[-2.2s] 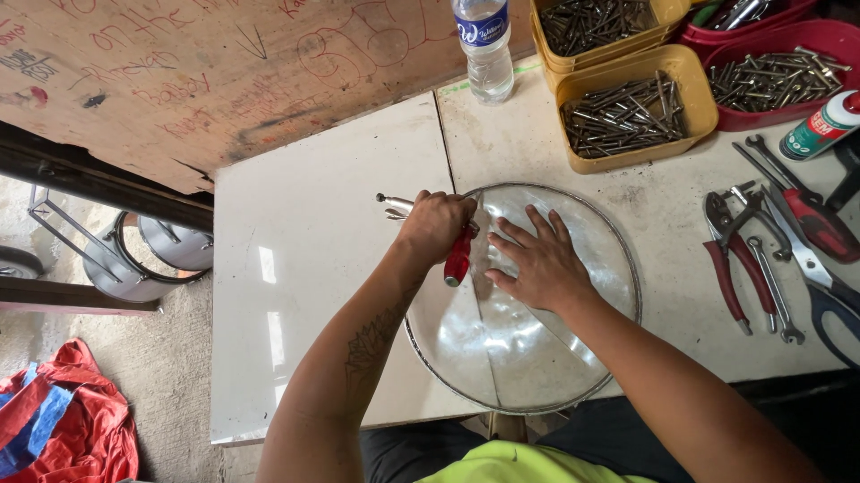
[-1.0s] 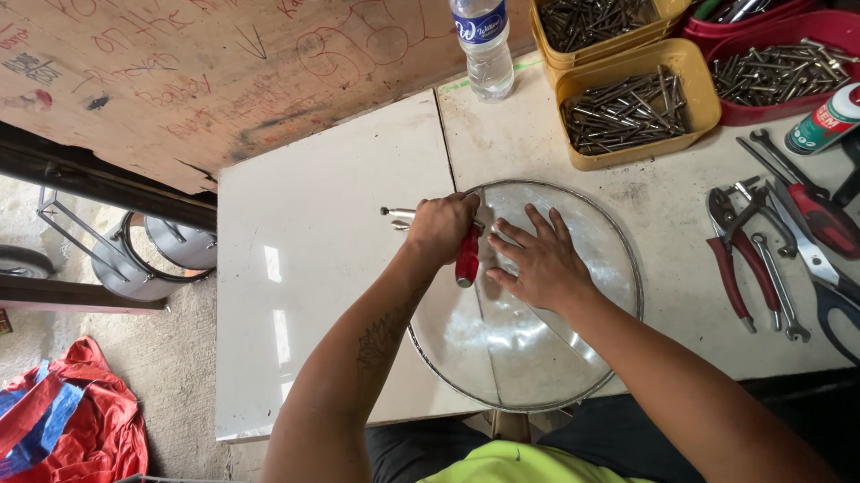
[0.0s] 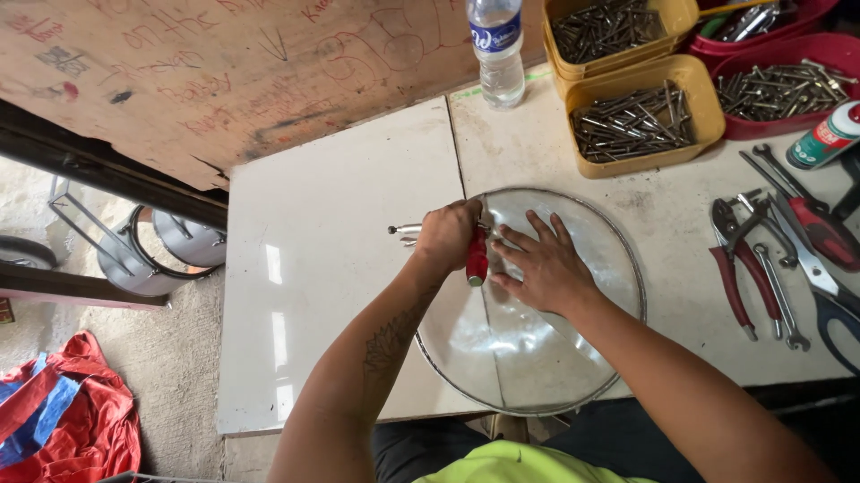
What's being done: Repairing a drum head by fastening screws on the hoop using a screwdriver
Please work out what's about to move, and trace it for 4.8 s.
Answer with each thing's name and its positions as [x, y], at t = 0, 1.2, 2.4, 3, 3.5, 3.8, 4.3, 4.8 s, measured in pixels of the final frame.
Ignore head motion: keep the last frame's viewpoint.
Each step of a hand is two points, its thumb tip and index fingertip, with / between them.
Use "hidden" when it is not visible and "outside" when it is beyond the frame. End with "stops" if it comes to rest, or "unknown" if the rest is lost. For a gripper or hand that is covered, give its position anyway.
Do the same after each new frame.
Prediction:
red-handled screwdriver clamped in locking pliers: [478, 237] [464, 246] [471, 242] [460, 246] [458, 242] [462, 250] [468, 243] [469, 247]

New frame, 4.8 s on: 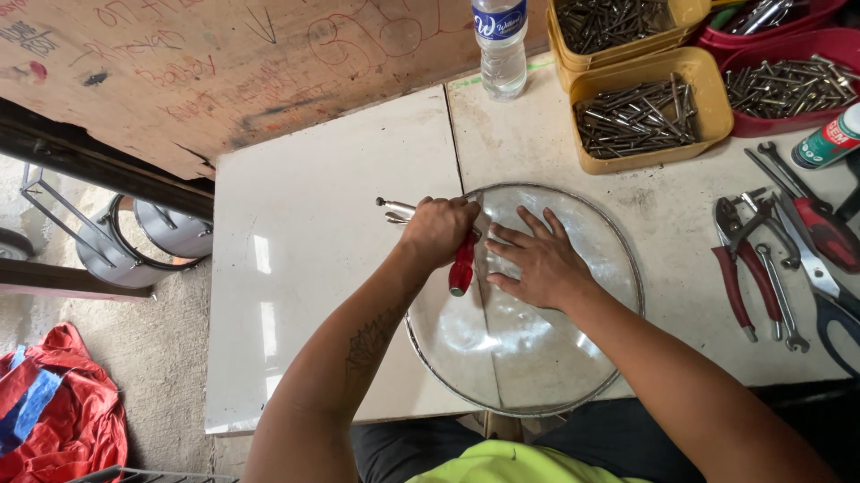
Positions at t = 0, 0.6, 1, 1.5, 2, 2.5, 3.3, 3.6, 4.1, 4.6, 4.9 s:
clear drum head with metal hoop: [524, 299] [524, 298] [512, 310] stops
right hand: [491, 278]/[484, 243] [491, 277]/[484, 242] [483, 285]/[482, 248] [474, 258]/[487, 220] [478, 259]/[483, 226] stops

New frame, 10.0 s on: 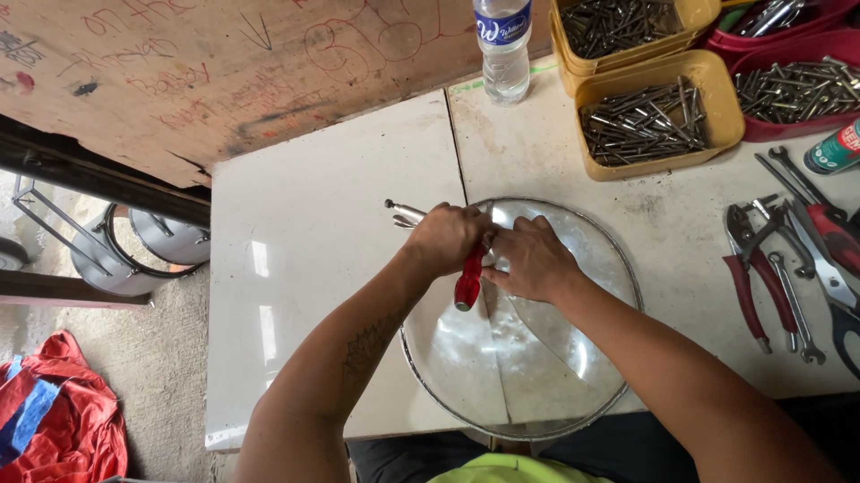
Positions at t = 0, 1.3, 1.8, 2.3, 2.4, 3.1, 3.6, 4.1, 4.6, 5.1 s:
red-handled screwdriver clamped in locking pliers: [476, 252] [456, 250] [460, 254] [467, 251] [467, 257] [473, 247] [475, 253] [477, 256] [470, 249] [381, 299]
left hand: [480, 245]/[479, 237] [457, 250]/[456, 239] [457, 249]/[460, 245] [470, 248]/[469, 238] [470, 247]/[471, 241] [470, 245]/[470, 236] [472, 244]/[477, 237] [475, 245]/[478, 238] [467, 244]/[468, 239] [386, 282]/[389, 274]
right hand: [483, 273]/[496, 254] [485, 271]/[482, 245] [482, 271]/[481, 246] [483, 268]/[482, 246] [481, 271]/[483, 248] [480, 272]/[483, 248] [479, 271]/[489, 254] [482, 271]/[490, 255] [482, 273]/[482, 251] [481, 267]/[488, 241]

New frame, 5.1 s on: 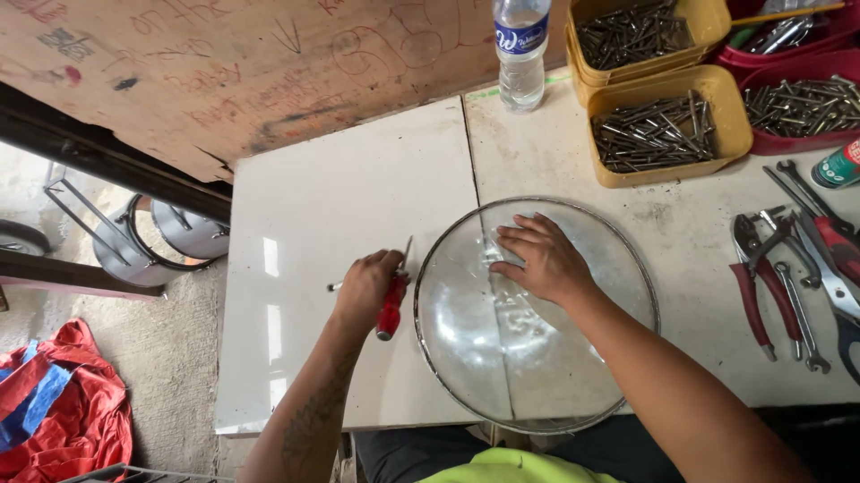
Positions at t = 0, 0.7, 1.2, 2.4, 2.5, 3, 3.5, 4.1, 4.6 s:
red-handled screwdriver clamped in locking pliers: [396, 286] [340, 358] [340, 358] [340, 358] [340, 358] [340, 358] [345, 338] [353, 261] [467, 260]
left hand: [399, 277]/[401, 269] [340, 321]/[350, 294] [359, 287]/[357, 290] [356, 286]/[353, 285] [357, 286]/[353, 284] [329, 311]/[326, 289] [343, 324]/[344, 302] [382, 243]/[377, 240] [451, 246]/[445, 251]
right hand: [491, 267]/[498, 241] [512, 252]/[508, 246] stops

